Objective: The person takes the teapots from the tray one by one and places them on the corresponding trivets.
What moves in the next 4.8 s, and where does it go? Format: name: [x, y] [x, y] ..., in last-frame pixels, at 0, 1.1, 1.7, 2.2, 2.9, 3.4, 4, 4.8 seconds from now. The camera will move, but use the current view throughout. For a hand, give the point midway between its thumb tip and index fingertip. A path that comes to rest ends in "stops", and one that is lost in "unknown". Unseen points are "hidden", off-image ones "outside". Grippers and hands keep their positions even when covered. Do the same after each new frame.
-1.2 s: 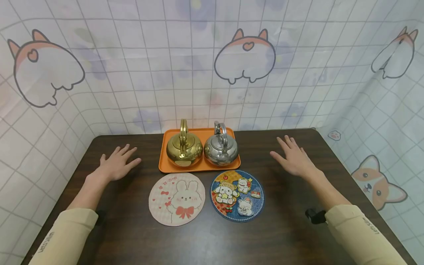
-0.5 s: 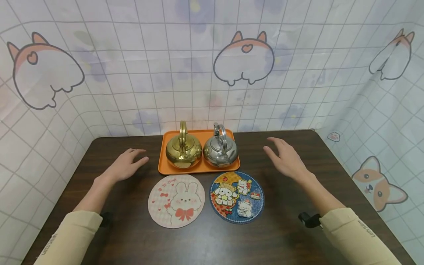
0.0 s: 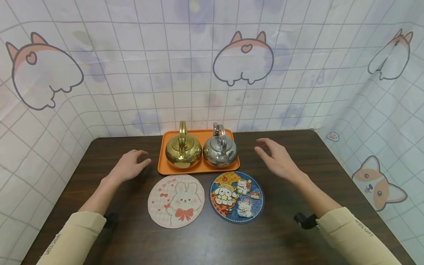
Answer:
left hand: [152, 156] [161, 156] [163, 157] stops
right hand: [254, 144] [234, 143] [214, 144] [205, 143] [192, 142] [187, 140] [184, 142] [183, 141]

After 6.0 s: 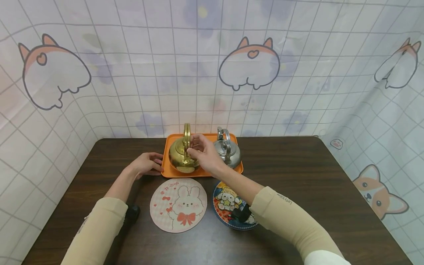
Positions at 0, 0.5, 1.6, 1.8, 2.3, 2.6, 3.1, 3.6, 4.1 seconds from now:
gold teapot: [185, 153] [184, 156] [182, 170] [182, 174] [179, 183] [178, 186] [178, 191] stops
right hand: [188, 145] [187, 148] [186, 162] [186, 165] [183, 175] [182, 178] [182, 185] [183, 186] [199, 174]

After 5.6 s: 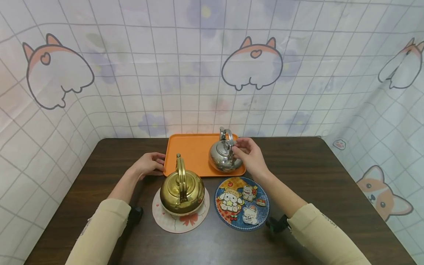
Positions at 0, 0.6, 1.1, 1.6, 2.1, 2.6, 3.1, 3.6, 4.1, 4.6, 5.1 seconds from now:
silver teapot: [226, 155] [226, 154] [227, 154] [226, 155] [226, 154] [229, 156] [232, 159] [234, 163] [238, 167] [243, 175] [248, 185]
right hand: [233, 144] [228, 143] [228, 144] [229, 144] [230, 143] [233, 145] [238, 148] [241, 152] [245, 158] [250, 166] [255, 177]

